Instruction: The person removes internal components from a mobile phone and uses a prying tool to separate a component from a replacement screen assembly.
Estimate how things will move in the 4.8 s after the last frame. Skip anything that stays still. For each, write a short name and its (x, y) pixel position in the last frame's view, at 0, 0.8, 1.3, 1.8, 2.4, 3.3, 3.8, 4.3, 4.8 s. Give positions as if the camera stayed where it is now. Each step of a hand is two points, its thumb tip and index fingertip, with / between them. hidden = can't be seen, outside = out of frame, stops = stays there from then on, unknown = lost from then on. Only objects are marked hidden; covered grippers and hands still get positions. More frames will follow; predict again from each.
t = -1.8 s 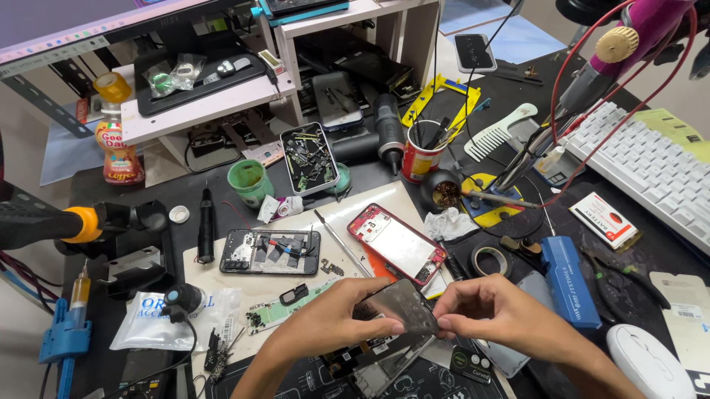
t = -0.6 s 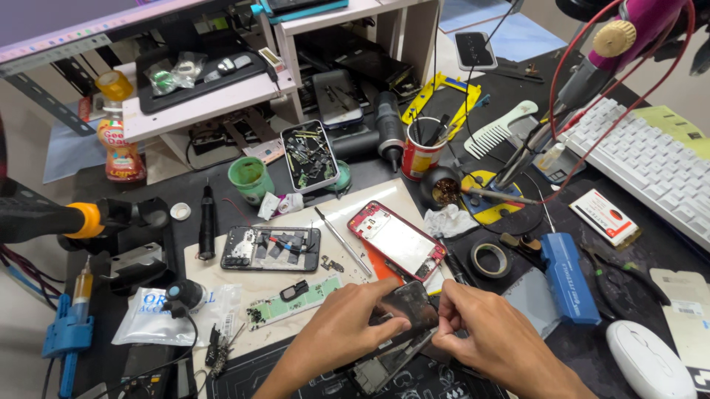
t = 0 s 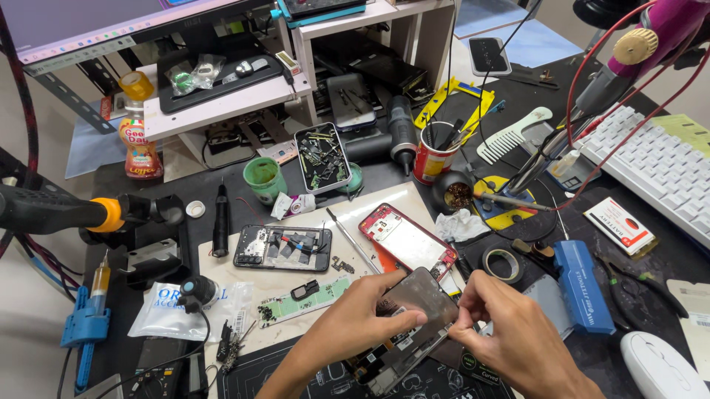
replacement phone screen with silver backing and flex cable: (402, 321) (407, 335) (398, 332) (403, 337) (410, 336) (413, 338) (421, 345) (416, 343) (412, 335)
left hand: (423, 320)/(417, 302) (431, 329)/(432, 316) (420, 324)/(427, 308) (425, 332)/(425, 316) (425, 342)/(414, 314) (436, 334)/(438, 311) (439, 343)/(444, 328) (437, 340)/(443, 323) (432, 338)/(423, 304)
right hand: (446, 325)/(470, 305) (481, 307)/(484, 318) (478, 327)/(490, 335) (469, 330)/(462, 327) (461, 347)/(470, 331) (471, 332)/(488, 318) (486, 319)/(496, 323) (480, 313)/(486, 330) (467, 320)/(464, 306)

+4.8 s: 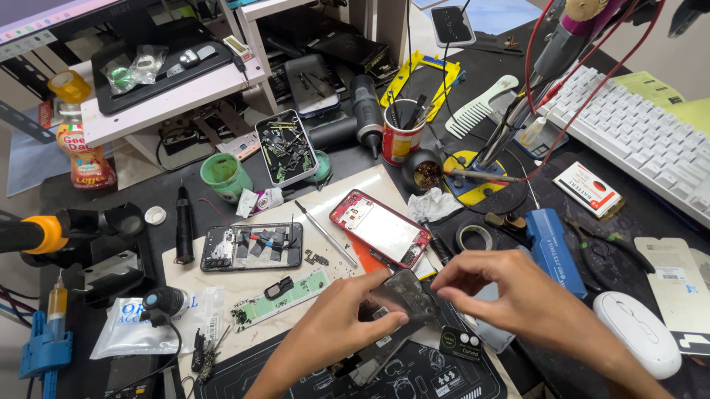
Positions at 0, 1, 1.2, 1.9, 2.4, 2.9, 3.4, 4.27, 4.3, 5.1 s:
replacement phone screen with silver backing and flex cable: (386, 319) (401, 313) (398, 307) (399, 327) (398, 332) (403, 333) (403, 337) (403, 331) (403, 331) (400, 320)
left hand: (405, 320)/(396, 287) (408, 327)/(403, 288) (413, 319)/(404, 285) (417, 326)/(426, 304) (416, 331)/(426, 309) (418, 347)/(417, 319) (413, 352)/(402, 328) (410, 350)/(409, 303) (410, 350)/(409, 303) (420, 339)/(417, 298)
right hand: (439, 299)/(437, 285) (434, 317)/(441, 293) (434, 308)/(445, 286) (449, 288)/(458, 296) (455, 267)/(474, 295) (435, 305)/(433, 306) (442, 313)/(444, 310) (433, 317)/(444, 300) (433, 317)/(443, 299) (433, 296)/(448, 284)

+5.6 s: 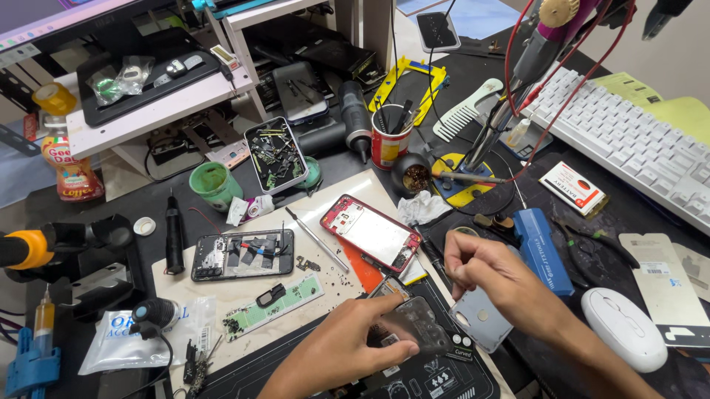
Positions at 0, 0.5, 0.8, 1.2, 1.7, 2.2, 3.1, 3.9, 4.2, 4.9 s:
replacement phone screen with silver backing and flex cable: (399, 336) (399, 333) (393, 329) (384, 265) (353, 254) (353, 255) (363, 265) (386, 319) (394, 319) (396, 324)
left hand: (415, 350)/(408, 312) (408, 347)/(403, 313) (411, 346)/(408, 305) (323, 250)/(349, 230) (343, 249)/(337, 221) (342, 248)/(339, 221) (353, 256)/(353, 225) (379, 312)/(395, 265) (386, 311)/(400, 264) (395, 287)/(399, 271)
right hand: (460, 271)/(463, 279) (451, 284)/(440, 267) (418, 318)/(410, 295) (441, 246)/(434, 249) (413, 284)/(407, 287) (422, 282)/(406, 282) (427, 279)/(412, 265) (425, 278)/(421, 273) (441, 246)/(450, 260) (431, 272)/(423, 271)

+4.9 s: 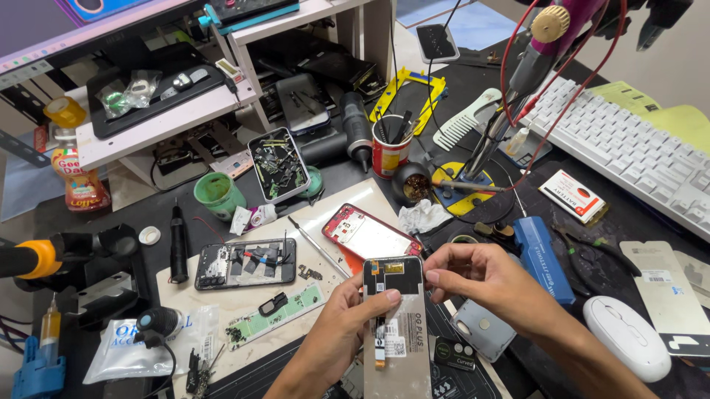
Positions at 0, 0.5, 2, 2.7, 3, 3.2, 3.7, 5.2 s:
replacement phone screen with silver backing and flex cable: (396, 330) (398, 331) (372, 286) (386, 293) (384, 291) (384, 292) (387, 290) (380, 284)
left hand: (395, 293)/(400, 278) (399, 296)/(405, 282) (354, 258)/(357, 250) (383, 289)/(382, 257) (383, 287)/(382, 259) (385, 289)/(383, 259) (391, 288)/(386, 260) (367, 271)/(365, 250)
right hand: (430, 278)/(422, 278) (430, 279)/(426, 281) (430, 286)/(438, 289) (423, 291)/(417, 298) (420, 291)/(417, 294) (418, 295)/(420, 296) (420, 298)/(428, 293) (429, 292)/(422, 298)

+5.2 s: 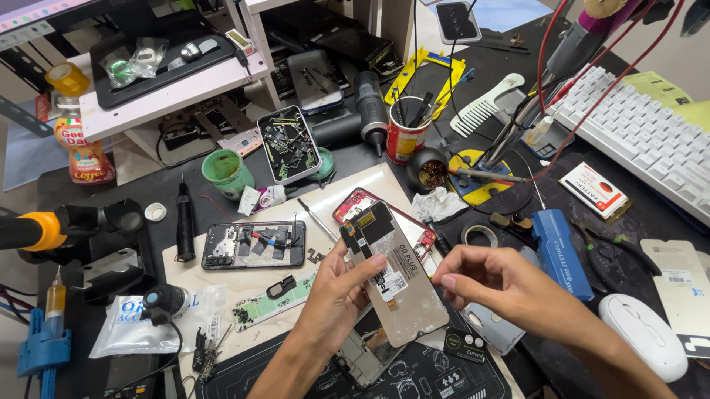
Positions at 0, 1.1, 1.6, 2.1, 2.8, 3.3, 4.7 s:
replacement phone screen with silver backing and flex cable: (394, 274) (392, 272) (390, 269) (384, 266) (381, 263) (376, 257) (359, 252)
left hand: (381, 260)/(379, 238) (396, 269)/(388, 238) (390, 264)/(381, 232) (372, 253)/(368, 228) (369, 251)/(363, 227) (372, 251)/(361, 226) (359, 256)/(343, 241)
right hand: (446, 284)/(438, 290) (437, 302)/(450, 291) (437, 298)/(446, 290) (446, 273)/(449, 291) (445, 300)/(448, 305) (445, 293)/(457, 289) (421, 290)/(423, 297)

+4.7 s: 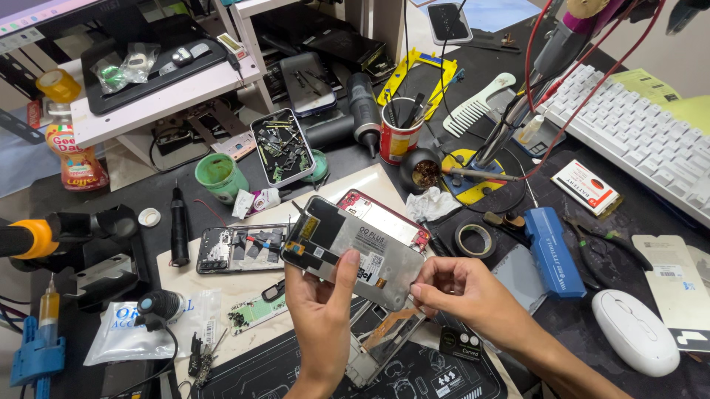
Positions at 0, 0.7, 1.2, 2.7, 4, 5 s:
replacement phone screen with silver backing and flex cable: (353, 254) (369, 271) (353, 257) (351, 256) (356, 251) (349, 258)
left hand: (352, 258)/(336, 244) (378, 284)/(356, 271) (347, 260)/(334, 249) (337, 255)/(323, 236) (354, 256)/(340, 244) (336, 250)/(326, 234)

